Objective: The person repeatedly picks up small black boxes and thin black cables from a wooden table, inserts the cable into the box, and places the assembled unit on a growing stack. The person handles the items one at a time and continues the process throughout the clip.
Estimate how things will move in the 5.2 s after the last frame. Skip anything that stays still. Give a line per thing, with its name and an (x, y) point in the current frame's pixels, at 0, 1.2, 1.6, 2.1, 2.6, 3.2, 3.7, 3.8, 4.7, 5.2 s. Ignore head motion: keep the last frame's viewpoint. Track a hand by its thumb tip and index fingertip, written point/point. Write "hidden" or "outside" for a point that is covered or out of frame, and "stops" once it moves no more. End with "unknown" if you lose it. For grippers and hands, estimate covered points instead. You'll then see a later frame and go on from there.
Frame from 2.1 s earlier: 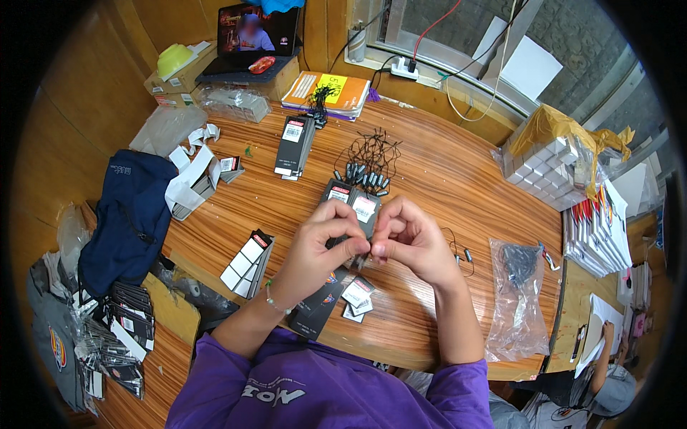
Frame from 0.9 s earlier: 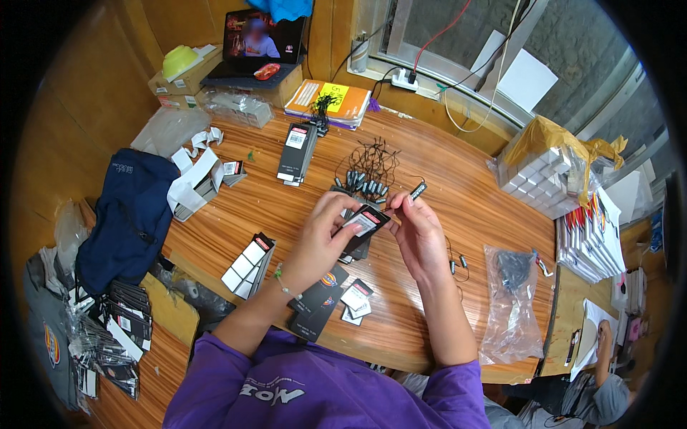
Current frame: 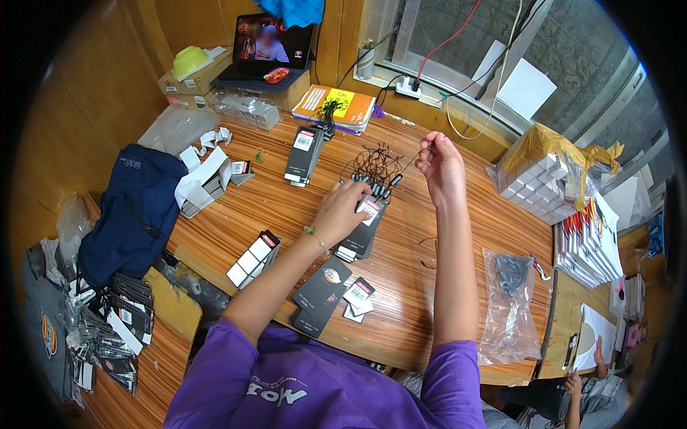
black tag set with barcode label: (352, 209) (335, 218) stops
black logo hang tag: (323, 291) (325, 284) (326, 281) (352, 274) (365, 270) (413, 276) (397, 304) (395, 303) (391, 248) (396, 252)
small barcode tag: (359, 292) (357, 288) (357, 293) (365, 273) (362, 265) (413, 273) (400, 302) (399, 300) (393, 246) (397, 249)
black cord with plastic seal: (461, 261) (461, 261) (461, 261) (461, 261) (463, 264) (419, 254) (421, 271) (421, 272) (403, 277) (404, 275)
left hand: (366, 215)/(366, 194) (327, 288)/(338, 257) (330, 283)/(337, 262) (351, 278)/(354, 262) (354, 267)/(361, 253) (408, 272)/(417, 263) (402, 299)/(409, 295) (399, 297)/(407, 292) (384, 248)/(388, 233) (390, 253)/(395, 241)
right hand: (440, 133)/(428, 136) (363, 302)/(376, 280) (367, 296)/(378, 294) (375, 275)/(383, 251) (463, 257)/(468, 251) (424, 242)/(425, 244) (453, 228)/(447, 231) (462, 226)/(457, 228) (408, 257)/(411, 254) (408, 256)/(412, 253)

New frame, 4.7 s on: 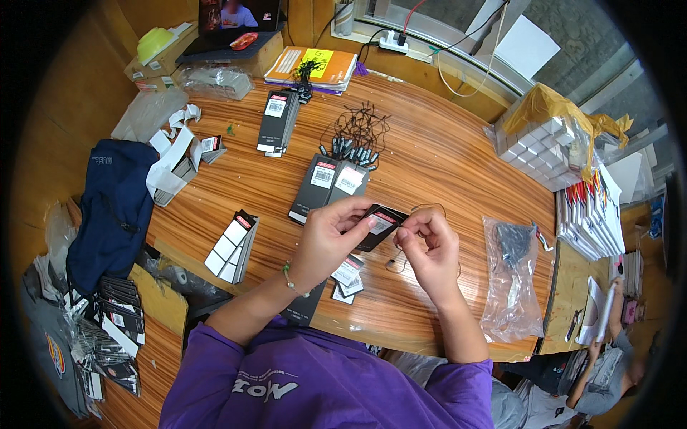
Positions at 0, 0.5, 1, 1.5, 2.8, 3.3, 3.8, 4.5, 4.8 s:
black logo hang tag: (377, 228) (382, 233) (386, 227) (394, 227) hidden (428, 232) (405, 249) (398, 257) (408, 256)
black cord with plastic seal: (395, 255) (396, 254) (393, 245) (402, 225) (406, 245) (433, 220) (419, 223) (393, 236) (399, 238)
long tag with white panels: (230, 242) (230, 242) (230, 242) (230, 242) (230, 242) (230, 242) (228, 243) (377, 229) (385, 230)
left hand: (372, 222)/(376, 205) (379, 228)/(384, 213) (380, 233)/(388, 216) (381, 236)/(394, 219) (378, 261)/(398, 261) (262, 231)/(269, 189) (236, 234)/(237, 209) (376, 235)/(373, 226) (387, 237)/(385, 227)
right hand: (400, 232)/(403, 228) (400, 231)/(405, 227) (400, 229)/(406, 227) (400, 232)/(405, 233) (415, 221)/(408, 222) (460, 207)/(458, 199) (438, 217)/(439, 204) (399, 233)/(406, 222) (404, 234)/(410, 229)

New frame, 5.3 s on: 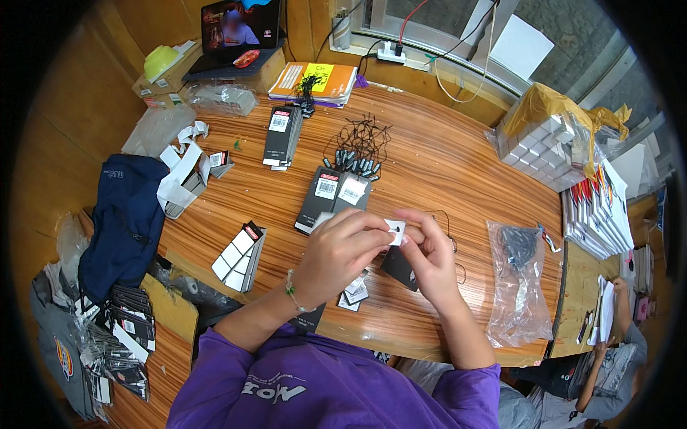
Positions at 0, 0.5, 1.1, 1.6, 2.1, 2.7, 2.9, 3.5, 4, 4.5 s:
black logo hang tag: (399, 268) (393, 269) (379, 251) (391, 264) (378, 246) (379, 230) (376, 232) (383, 260) (376, 264) (372, 292)
small barcode tag: hidden hidden hidden hidden (385, 244) (378, 234) (380, 240) (387, 258) (383, 273) (377, 290)
black cord with plastic seal: (398, 231) (391, 237) (401, 241) (403, 245) (413, 244) (411, 236) (407, 241) (392, 245) (388, 254) (382, 277)
long tag with white panels: (376, 228) (352, 209) (371, 240) (366, 219) (371, 242) hidden hidden hidden hidden hidden
left hand: (382, 245)/(387, 238) (378, 247)/(389, 239) (369, 244)/(377, 238) (369, 246)/(375, 244) (379, 244)/(377, 233) (374, 234)/(377, 227) (366, 226)/(372, 221) (380, 245)/(381, 232) (379, 252)/(377, 243) (374, 273)/(370, 261)
right hand: (400, 237)/(395, 222) (400, 233)/(395, 231) (446, 206)/(440, 206) (443, 218)/(434, 218) (450, 215)/(442, 212) (450, 242)/(448, 224) (444, 241)/(446, 228) (400, 248)/(404, 237) (392, 257)/(399, 251) (383, 282)/(390, 274)

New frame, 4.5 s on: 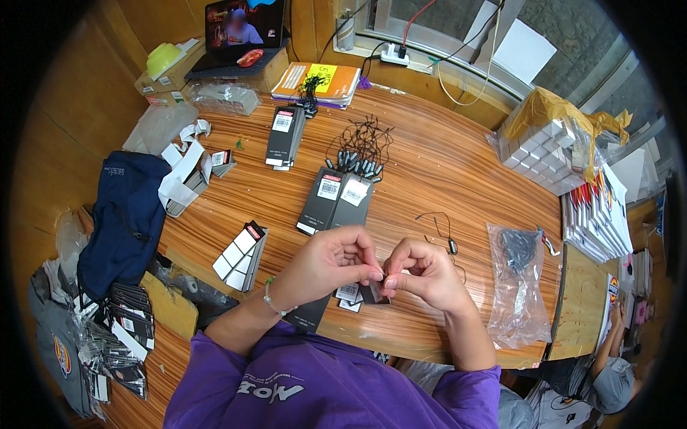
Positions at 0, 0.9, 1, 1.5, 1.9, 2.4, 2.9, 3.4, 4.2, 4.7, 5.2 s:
black logo hang tag: (374, 293) (394, 293) (398, 293) (370, 260) (336, 215) (324, 196) (322, 193) (320, 192) (319, 200) stops
small barcode tag: (379, 291) (395, 288) (399, 294) (373, 250) (339, 198) (331, 183) (326, 182) stops
black cord with plastic seal: (383, 278) (383, 252) (381, 259) (423, 224) (387, 165) (361, 143) (361, 140) (364, 142) hidden hidden hidden
black logo hang tag: (310, 313) (310, 313) (310, 313) (310, 313) (310, 313) (310, 313) (310, 313) (310, 313) (312, 295) (313, 295) (341, 288)
small barcode tag: (348, 290) (348, 290) (348, 290) (348, 290) (348, 290) (348, 290) (348, 290) (348, 290) (349, 283) (356, 279) (347, 280)
left hand: (376, 274)/(372, 263) (382, 240)/(383, 222) (381, 238)/(382, 220) (383, 255)/(389, 225) (345, 200)/(350, 178) (335, 200)/(332, 170) (332, 217)/(331, 191) (336, 220)/(329, 189) (314, 299)/(324, 260) (314, 290)/(316, 260) (339, 278)/(346, 259)
right hand: (384, 283)/(391, 275) (390, 260)/(387, 241) (383, 271)/(379, 249) (438, 220)/(426, 215) (431, 131)/(420, 148) (368, 113)/(360, 124) (377, 114)/(368, 119) (383, 117)/(379, 117) (350, 294)/(356, 269) (354, 283)/(357, 274) (364, 263)/(375, 245)

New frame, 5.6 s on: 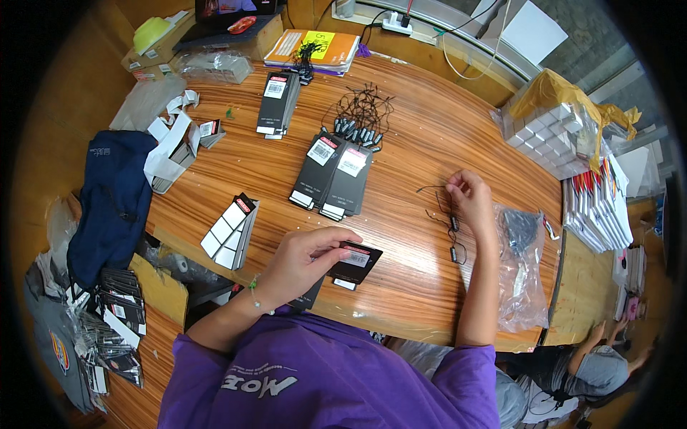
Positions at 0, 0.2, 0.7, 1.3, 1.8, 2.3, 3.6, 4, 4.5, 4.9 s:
black logo hang tag: (353, 263) (353, 260) (387, 255) (388, 268) (385, 272) (390, 275) (382, 226) (386, 221) (389, 219) (388, 216)
small barcode tag: (355, 256) (355, 251) (390, 252) (392, 265) (390, 268) (396, 271) (386, 221) (389, 218) hidden hidden
black cord with plastic seal: (454, 221) (452, 223) (456, 207) (408, 237) (402, 234) (413, 241) (395, 249) (395, 247) (397, 246) (392, 243)
left hand: (347, 251)/(357, 239) (346, 249)/(357, 236) (379, 246)/(388, 238) (389, 257)/(395, 249) (387, 262)/(394, 254) (390, 265)/(398, 255) (375, 222)/(380, 213) (376, 227)/(382, 217) stops
right hand: (452, 189)/(454, 187) (453, 226)/(464, 224) (453, 213)/(454, 205) (476, 237)/(464, 230) (465, 226)/(460, 211) (483, 208)/(479, 203) (399, 227)/(406, 231) (399, 224)/(402, 226) (396, 220)/(401, 223) (393, 217)/(406, 215)

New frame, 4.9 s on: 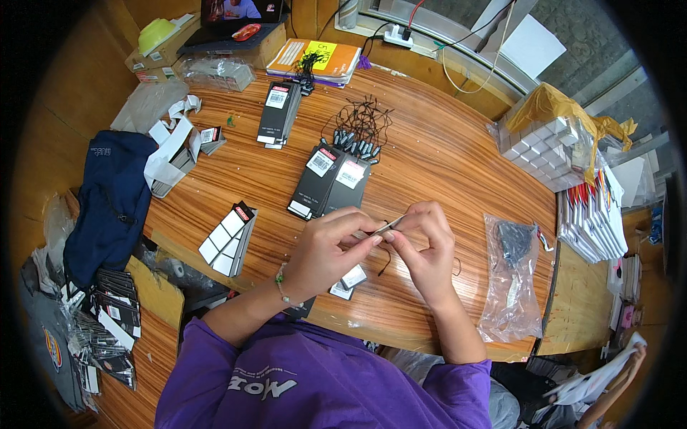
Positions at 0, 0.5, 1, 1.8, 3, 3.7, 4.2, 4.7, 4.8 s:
black logo hang tag: (383, 227) (381, 233) (377, 237) (370, 245) (398, 227) (389, 219) (384, 219) stops
black cord with plastic seal: (388, 254) (386, 247) (386, 254) (387, 253) (406, 245) (395, 241) (394, 246) (396, 238) (396, 235)
long tag with white panels: (225, 233) (225, 233) (225, 233) (225, 233) (219, 234) (216, 223) (316, 233) (376, 235) (374, 236)
left hand: (375, 238)/(380, 229) (371, 236)/(376, 227) (367, 252)/(379, 244) (355, 243)/(356, 211) (232, 229)/(239, 197) (233, 213)/(229, 193) (323, 221)/(320, 212) (381, 237)/(380, 229) (383, 240)/(384, 231)
right hand: (388, 229)/(400, 227) (392, 231)/(391, 230) (388, 245)/(383, 245) (459, 229)/(458, 204) (448, 216)/(449, 207) (436, 215)/(436, 207) (407, 240)/(413, 219) (399, 237)/(407, 227) (403, 236)/(410, 228)

